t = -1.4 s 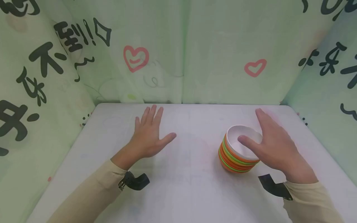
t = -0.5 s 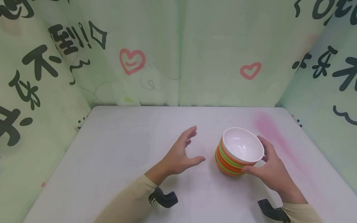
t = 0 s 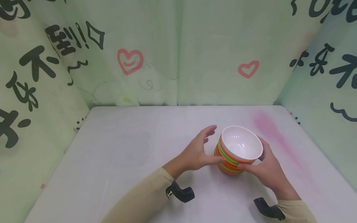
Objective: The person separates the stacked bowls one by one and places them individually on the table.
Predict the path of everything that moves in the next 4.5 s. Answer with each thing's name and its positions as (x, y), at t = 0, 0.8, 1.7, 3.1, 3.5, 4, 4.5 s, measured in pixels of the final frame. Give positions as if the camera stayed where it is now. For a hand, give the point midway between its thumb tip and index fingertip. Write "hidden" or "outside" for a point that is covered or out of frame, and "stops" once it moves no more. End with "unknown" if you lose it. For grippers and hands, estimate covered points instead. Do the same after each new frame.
white bowl: (242, 144) (243, 143) (221, 118) (182, 114) stops
left hand: (224, 141) (242, 139) (220, 118) (183, 115) unknown

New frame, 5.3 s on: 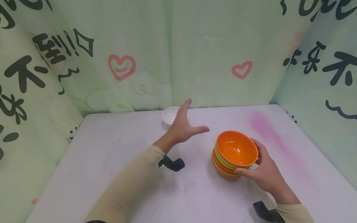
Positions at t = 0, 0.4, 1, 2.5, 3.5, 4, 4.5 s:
orange bowl: (237, 149) (237, 149) (238, 148) (199, 118) (150, 113) (146, 114) (145, 116)
left hand: (205, 113) (231, 141) (238, 146) (200, 118) (153, 112) (149, 114) (149, 116)

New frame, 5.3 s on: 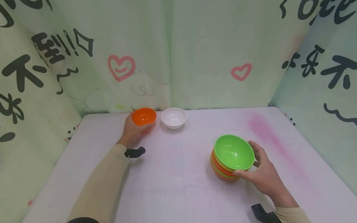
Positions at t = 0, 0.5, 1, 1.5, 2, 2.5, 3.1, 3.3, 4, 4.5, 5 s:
green bowl: (234, 153) (234, 153) (234, 153) (234, 153) (234, 153) (234, 152) (235, 149) (234, 146) (198, 130) (181, 136) (176, 141)
left hand: (150, 118) (146, 117) (159, 112) (203, 134) (224, 144) (234, 149) (233, 145) (231, 143) (196, 130) (182, 134) (180, 138)

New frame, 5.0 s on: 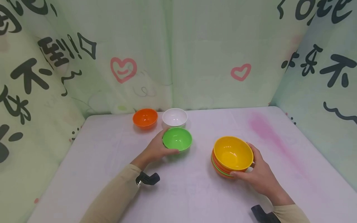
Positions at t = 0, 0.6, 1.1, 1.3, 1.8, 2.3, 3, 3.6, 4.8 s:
yellow bowl: (233, 154) (233, 154) (233, 154) (233, 154) (233, 154) (233, 154) (234, 152) (229, 145) (149, 130)
left hand: (181, 138) (180, 136) (181, 135) (181, 134) (192, 132) (225, 144) (235, 149) (229, 142) (153, 129)

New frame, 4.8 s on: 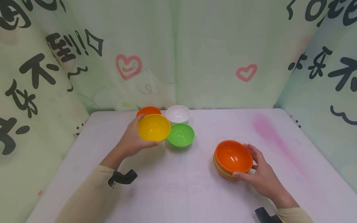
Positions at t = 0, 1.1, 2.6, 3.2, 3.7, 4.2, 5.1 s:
yellow bowl: (154, 129) (148, 137) (153, 135) stops
left hand: (157, 127) (150, 136) (159, 133) (176, 129) (217, 144) (234, 153) (234, 153)

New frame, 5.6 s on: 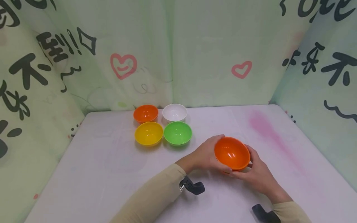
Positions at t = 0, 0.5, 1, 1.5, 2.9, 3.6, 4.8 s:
dark orange bowl: (232, 154) (232, 153) (225, 142) (210, 134) (181, 154) (178, 156) (177, 156)
left hand: (232, 150) (232, 149) (226, 139) (212, 132) (184, 151) (183, 155) (181, 154)

